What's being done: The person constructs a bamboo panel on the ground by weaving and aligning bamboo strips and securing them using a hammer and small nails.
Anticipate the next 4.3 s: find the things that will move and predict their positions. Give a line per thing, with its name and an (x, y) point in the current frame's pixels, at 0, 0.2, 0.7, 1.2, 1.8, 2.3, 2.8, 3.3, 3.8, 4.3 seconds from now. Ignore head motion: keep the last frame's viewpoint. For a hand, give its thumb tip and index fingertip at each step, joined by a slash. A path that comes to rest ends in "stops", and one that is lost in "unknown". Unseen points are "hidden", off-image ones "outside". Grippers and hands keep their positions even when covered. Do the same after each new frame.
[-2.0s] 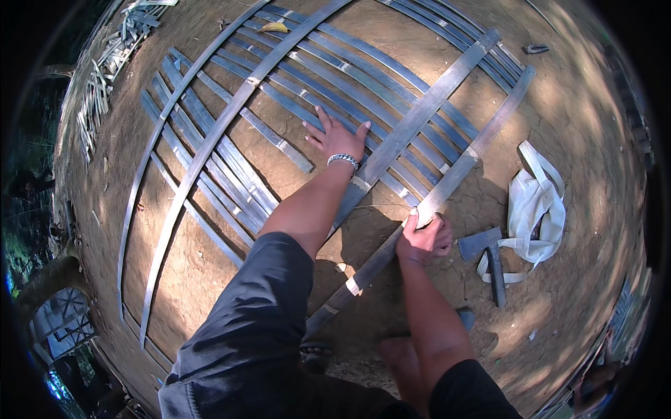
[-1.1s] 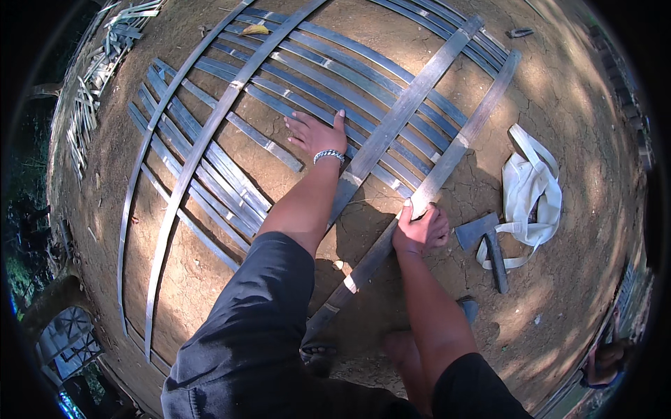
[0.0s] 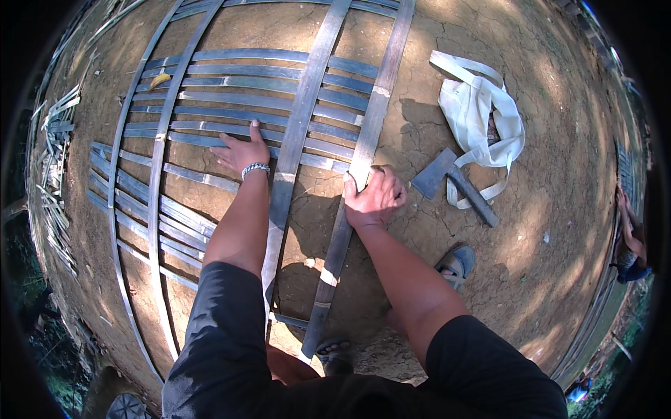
left hand: (255, 121)/(217, 136) (256, 121)/(218, 136) (270, 124)/(225, 133) (290, 131)/(255, 123) (286, 141)/(260, 130) (286, 139)/(260, 128) (286, 135)/(259, 126) (283, 137)/(257, 127) (295, 132)/(269, 118) (474, 132)/(473, 131)
right hand: (349, 180)/(373, 169) (350, 179)/(373, 169) (345, 180)/(373, 169) (342, 187)/(373, 174) (336, 195)/(368, 184) (338, 192)/(369, 181) (338, 191)/(368, 180) (354, 197)/(375, 178) (455, 208)/(464, 195) (449, 202)/(458, 190)

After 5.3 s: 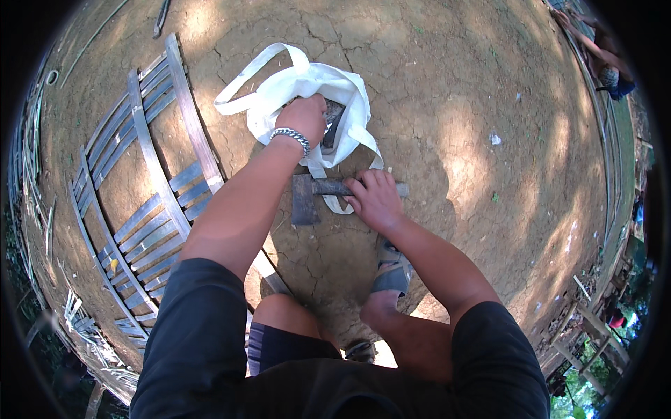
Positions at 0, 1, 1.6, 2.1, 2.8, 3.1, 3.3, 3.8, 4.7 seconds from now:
hatchet with wooden handle: (324, 189) (331, 217) (313, 256) (300, 267) (298, 265) (301, 262) (294, 262) (306, 270) (316, 260)
left hand: (319, 118)/(317, 114) (258, 249)/(255, 246) (266, 250)/(263, 250) (267, 247)/(263, 247) (268, 245)/(263, 247) (267, 247)/(263, 249) (266, 246)/(262, 249) (274, 256)/(231, 241) unknown
right hand: (348, 199)/(346, 184) (352, 242)/(354, 220) (330, 286)/(337, 259) (320, 291)/(325, 271) (307, 286)/(314, 266) (308, 281)/(312, 261) stops

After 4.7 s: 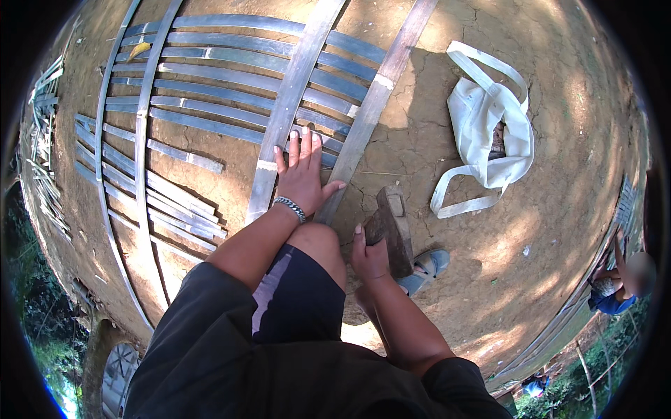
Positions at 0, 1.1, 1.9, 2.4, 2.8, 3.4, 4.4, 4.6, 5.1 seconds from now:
hatchet with wooden handle: (386, 225) (416, 206) (447, 301) (439, 299) (456, 293) (488, 273) (243, 179) (248, 172) (410, 174)
right hand: (349, 228)/(358, 218) (405, 231)/(416, 216) (430, 316)/(435, 311) (424, 315)/(431, 310) (434, 311)/(439, 309) (478, 296)/(484, 287) (277, 188)/(266, 155) (280, 189)/(273, 156) (408, 213)/(423, 178)

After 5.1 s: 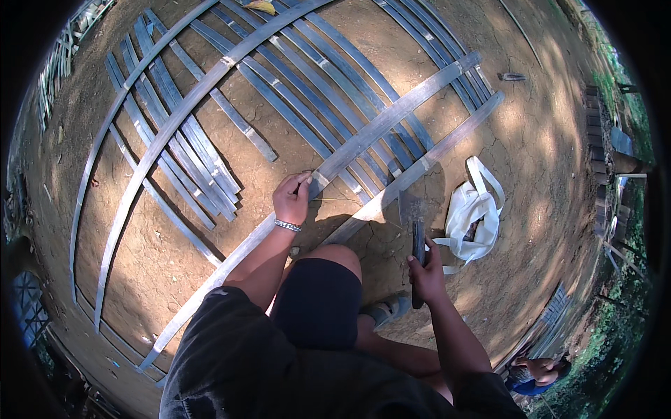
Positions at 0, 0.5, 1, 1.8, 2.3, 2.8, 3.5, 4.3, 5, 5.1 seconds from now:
hatchet with wooden handle: (416, 233) (398, 258) (383, 258) (379, 224) (368, 208) (351, 174) (356, 178) (363, 178) stops
small nail: (311, 175) (327, 151) (328, 155) (333, 159) (333, 155) (332, 154) (332, 153) (335, 157) stops
left hand: (306, 180)/(307, 174) (326, 155)/(325, 152) (328, 157)/(326, 154) (331, 162)/(330, 158) (333, 162)/(328, 153) (335, 162)/(328, 151) (336, 164)/(329, 153) (331, 165)/(330, 157) (333, 164)/(332, 163) (333, 164)/(332, 164)
right hand: (407, 258)/(422, 238) (390, 284)/(404, 269) (377, 287)/(391, 267) (367, 260)/(379, 232) (362, 247)/(370, 220) (359, 205)/(365, 180) (362, 209)/(367, 185) (362, 210)/(367, 187) (362, 217)/(369, 194) (362, 218)/(368, 194)

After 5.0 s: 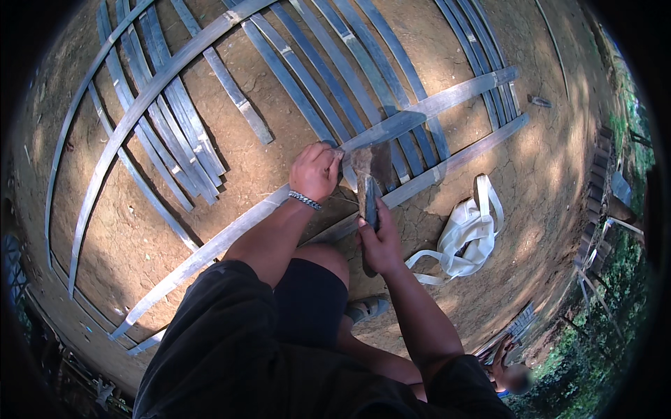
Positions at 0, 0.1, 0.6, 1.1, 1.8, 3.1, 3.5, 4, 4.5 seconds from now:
hatchet with wooden handle: (368, 182) (368, 183) (370, 182) (372, 190) (360, 174) (359, 174) (380, 189) (368, 177) (364, 176)
left hand: (337, 156)/(336, 155) (337, 156)/(336, 155) (337, 155)/(334, 153) (336, 156)/(332, 156) (337, 157)/(332, 159) (339, 160)/(333, 158) (302, 156)/(293, 139) (308, 162)/(303, 141) (332, 175)/(336, 155)

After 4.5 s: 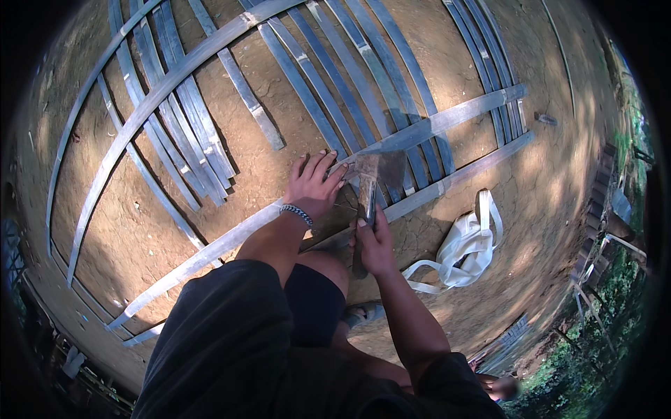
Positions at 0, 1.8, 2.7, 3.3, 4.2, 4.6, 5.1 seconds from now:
hatchet with wooden handle: (370, 186) (378, 194) (371, 200) (371, 199) (386, 227) (367, 182) (364, 182)
left hand: (339, 183)/(344, 164) (326, 177)/(322, 165) (329, 178)/(325, 166) (333, 179)/(333, 165) (346, 167)/(339, 168) stops
right hand: (359, 222)/(364, 201) (360, 227)/(369, 200) (356, 232)/(361, 215) (355, 231)/(366, 207) (369, 259)/(380, 234) (363, 222)/(372, 197) (366, 220)/(374, 191)

